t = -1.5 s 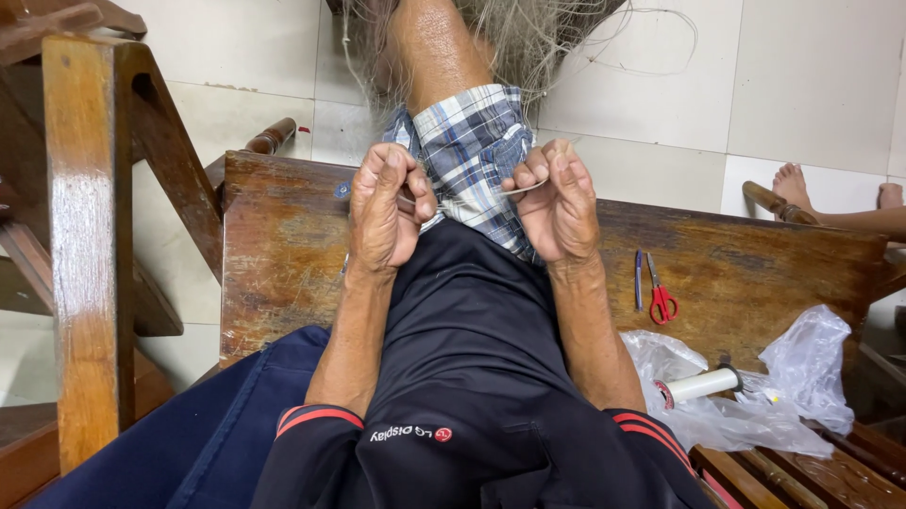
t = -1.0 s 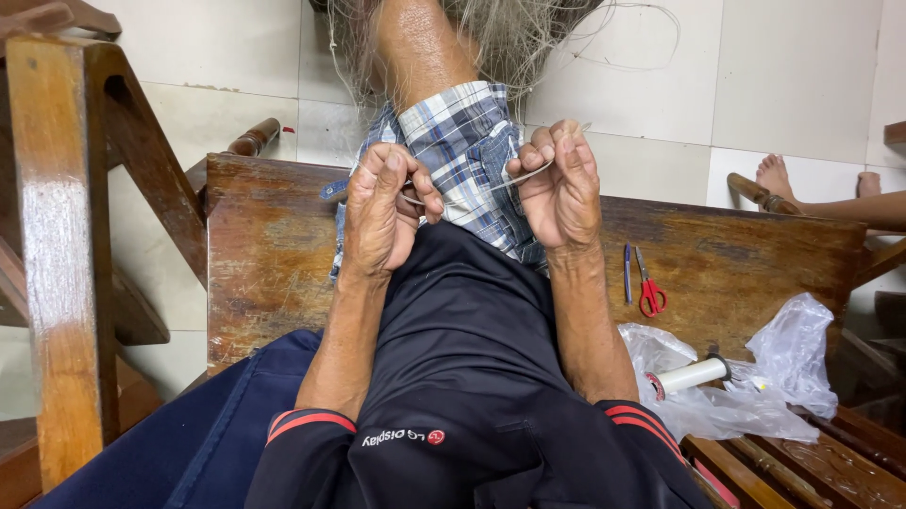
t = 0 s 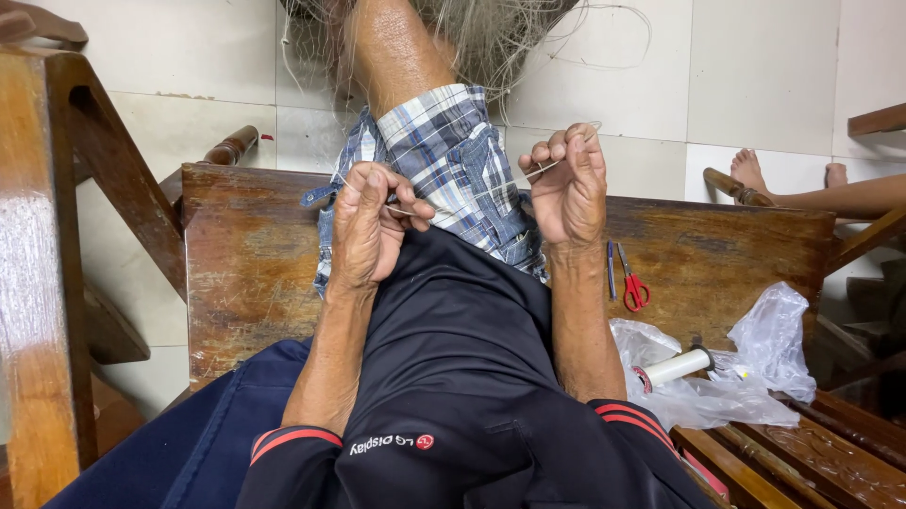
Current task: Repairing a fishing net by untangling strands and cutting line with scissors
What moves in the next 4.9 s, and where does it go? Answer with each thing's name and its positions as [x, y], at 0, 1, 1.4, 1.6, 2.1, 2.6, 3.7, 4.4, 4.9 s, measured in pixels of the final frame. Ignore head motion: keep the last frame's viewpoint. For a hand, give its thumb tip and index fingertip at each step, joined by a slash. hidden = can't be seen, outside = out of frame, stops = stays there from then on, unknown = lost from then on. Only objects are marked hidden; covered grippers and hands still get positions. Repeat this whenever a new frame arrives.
bunch of translucent fishing net strands: [474, 198] [475, 174] [474, 172] [468, 168] [417, 190] [397, 190] [403, 188] [388, 179] [384, 182]
left hand: [374, 172]/[390, 180] [338, 166]/[354, 153] [333, 165]/[348, 152] [328, 164]/[345, 151] [343, 167]/[357, 157] [352, 171]/[365, 162] [295, 159]/[309, 158] [266, 167]/[282, 165] [253, 165]/[268, 163]
right hand: [577, 136]/[572, 136] [630, 136]/[625, 132] [641, 136]/[636, 132] [645, 133]/[639, 128] [609, 128]/[598, 124] [457, 190]/[427, 175] [483, 150]/[481, 153] [479, 143]/[473, 146] [492, 142]/[486, 139]

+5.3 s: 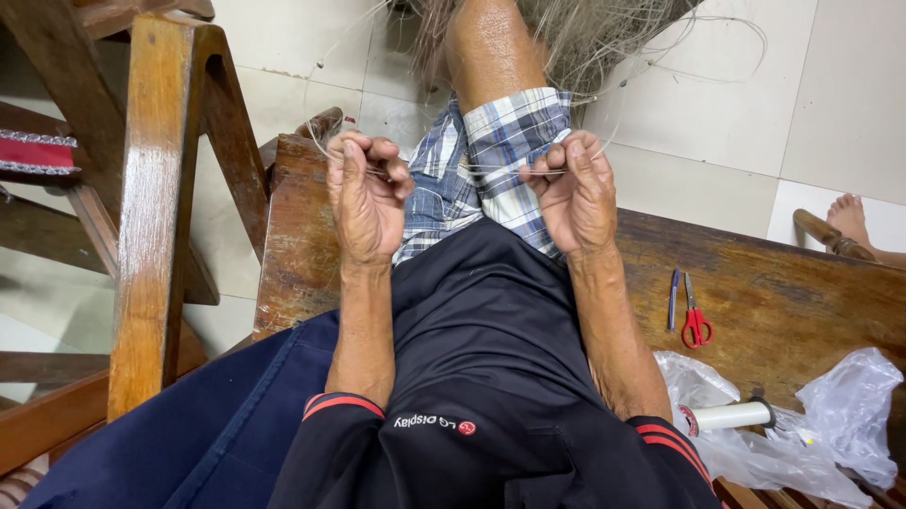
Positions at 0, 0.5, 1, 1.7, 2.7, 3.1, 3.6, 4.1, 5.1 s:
red-handled scissors: [694, 315] [694, 315] [694, 315] [694, 315] [686, 311] [685, 310] [671, 315] [657, 289] [648, 235]
bunch of translucent fishing net strands: [467, 168] [480, 170] [490, 191] [467, 200] [465, 200] [470, 201] [452, 200] [435, 203] [451, 204]
left hand: [345, 143]/[361, 143] [356, 153]/[375, 153] [383, 171]/[403, 171] [384, 173]/[404, 175] [381, 174]/[399, 173] [383, 174]/[401, 173] [367, 173]/[387, 171] [399, 179]/[419, 179] [401, 180]/[421, 180]
right hand: [576, 143]/[568, 140] [603, 147]/[598, 144] [601, 133]/[604, 116] [471, 148]/[478, 143] [680, 229]/[704, 218] [676, 318]/[705, 311] [646, 316]/[658, 321] [632, 292]/[644, 297] [661, 254]/[633, 218]

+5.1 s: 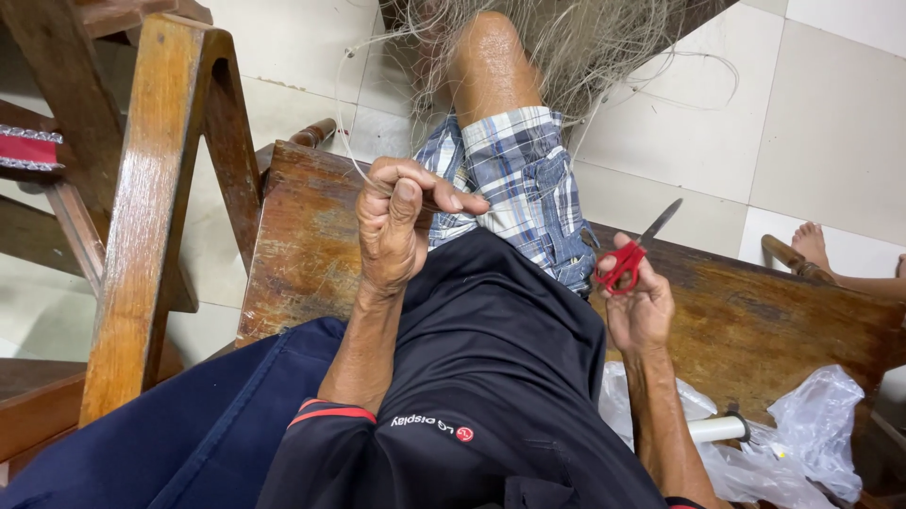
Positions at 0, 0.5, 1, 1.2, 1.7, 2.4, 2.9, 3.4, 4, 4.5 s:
red-handled scissors: [634, 250] [594, 261] [530, 227] [526, 222] [521, 220] [522, 221] [582, 256] [537, 250] [531, 228] [523, 225]
left hand: [406, 185]/[424, 186] [421, 192]/[442, 194] [425, 196]/[447, 200] [424, 196]/[446, 201] [427, 198]/[448, 204] [426, 198]/[447, 204] [415, 198]/[435, 203] [415, 208]/[433, 213] stops
right hand: [645, 270]/[619, 235] [555, 299]/[576, 245] [538, 249]/[545, 204] [533, 244]/[543, 199] [532, 238]/[533, 200] [531, 224]/[536, 212] [546, 283]/[569, 235] [553, 296]/[514, 291] [541, 257]/[503, 266] [532, 249]/[495, 263]

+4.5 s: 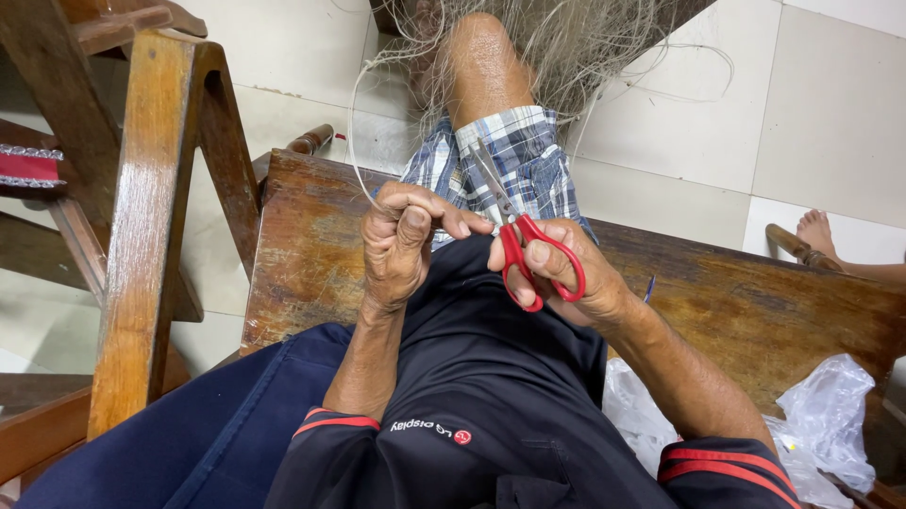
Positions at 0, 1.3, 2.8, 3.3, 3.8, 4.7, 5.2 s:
red-handled scissors: [517, 225] [524, 236] [521, 250] [522, 236] [519, 229] [578, 271] [602, 183]
left hand: [413, 212]/[431, 214] [410, 210]/[428, 213] [410, 211]/[427, 215] [418, 211]/[436, 216] [418, 213]/[437, 218] [385, 193]/[404, 198] [384, 195]/[407, 197]
right hand: [528, 249]/[492, 264] [528, 259]/[504, 274] [529, 286]/[501, 289] [532, 261]/[497, 278] [527, 248]/[498, 273] [551, 313]/[555, 278] [534, 204]/[567, 160]

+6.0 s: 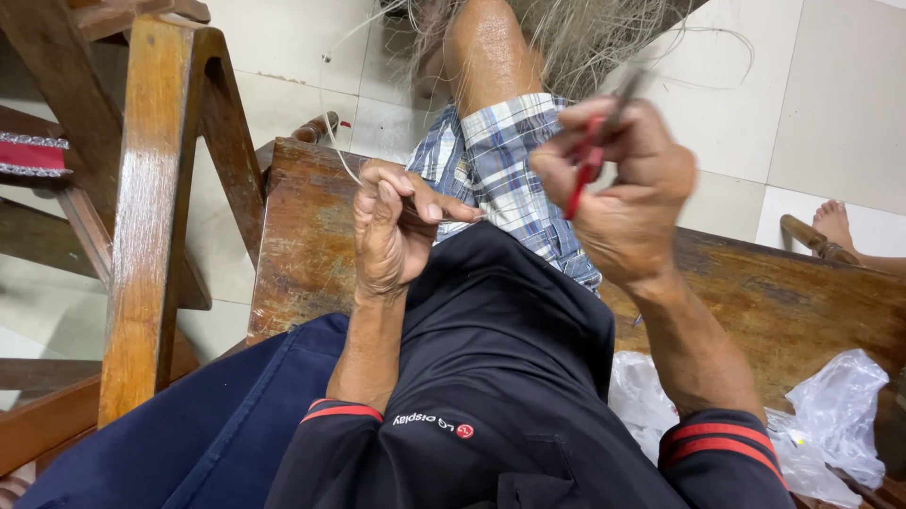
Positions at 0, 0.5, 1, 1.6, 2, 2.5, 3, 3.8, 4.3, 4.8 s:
red-handled scissors: [597, 146] [553, 179] [591, 160] [630, 193] [572, 189] [573, 183] [556, 174] [594, 186] [731, 222] [674, 230]
left hand: [386, 187]/[408, 189] [396, 191]/[418, 193] [387, 189]/[410, 191] [384, 186]/[406, 191] [367, 189]/[392, 190] [394, 205]/[413, 206] [389, 207]/[411, 208] [382, 203]/[402, 203] [376, 195]/[396, 196] [358, 178]/[379, 180]
right hand: [544, 143]/[564, 116] [494, 198]/[544, 130] [535, 159]/[561, 133] [564, 201]/[597, 167] [577, 184]/[593, 171] [594, 162]/[615, 170] [567, 159]/[590, 160] [563, 192]/[611, 178] [678, 225]/[720, 198] [629, 226]/[648, 217]

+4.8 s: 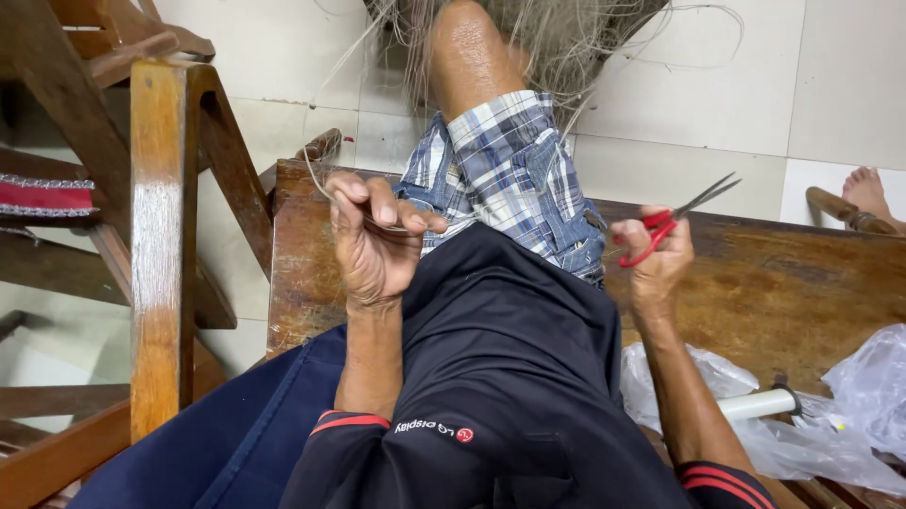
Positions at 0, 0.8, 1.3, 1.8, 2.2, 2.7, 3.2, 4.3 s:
red-handled scissors: [671, 219] [640, 212] [704, 181] [750, 186] [764, 190] [828, 197] [898, 192] [783, 179]
bunch of translucent fishing net strands: [425, 233] [504, 233] [524, 230] [559, 240] [557, 218] [587, 205] [589, 183] [432, 186]
left hand: [338, 198]/[358, 198] [428, 205]/[445, 212] [436, 195]/[451, 200] [442, 193]/[457, 198] [419, 184]/[436, 187] [442, 177]/[456, 182] [416, 155]/[430, 159] [332, 153]/[380, 140]
right hand: [624, 218]/[644, 207] [601, 235]/[611, 185] [703, 195]/[674, 145] [772, 212]/[730, 144] [778, 211]/[749, 154] [841, 211]/[808, 161] [904, 205]/[875, 148] [778, 175]/[761, 146]

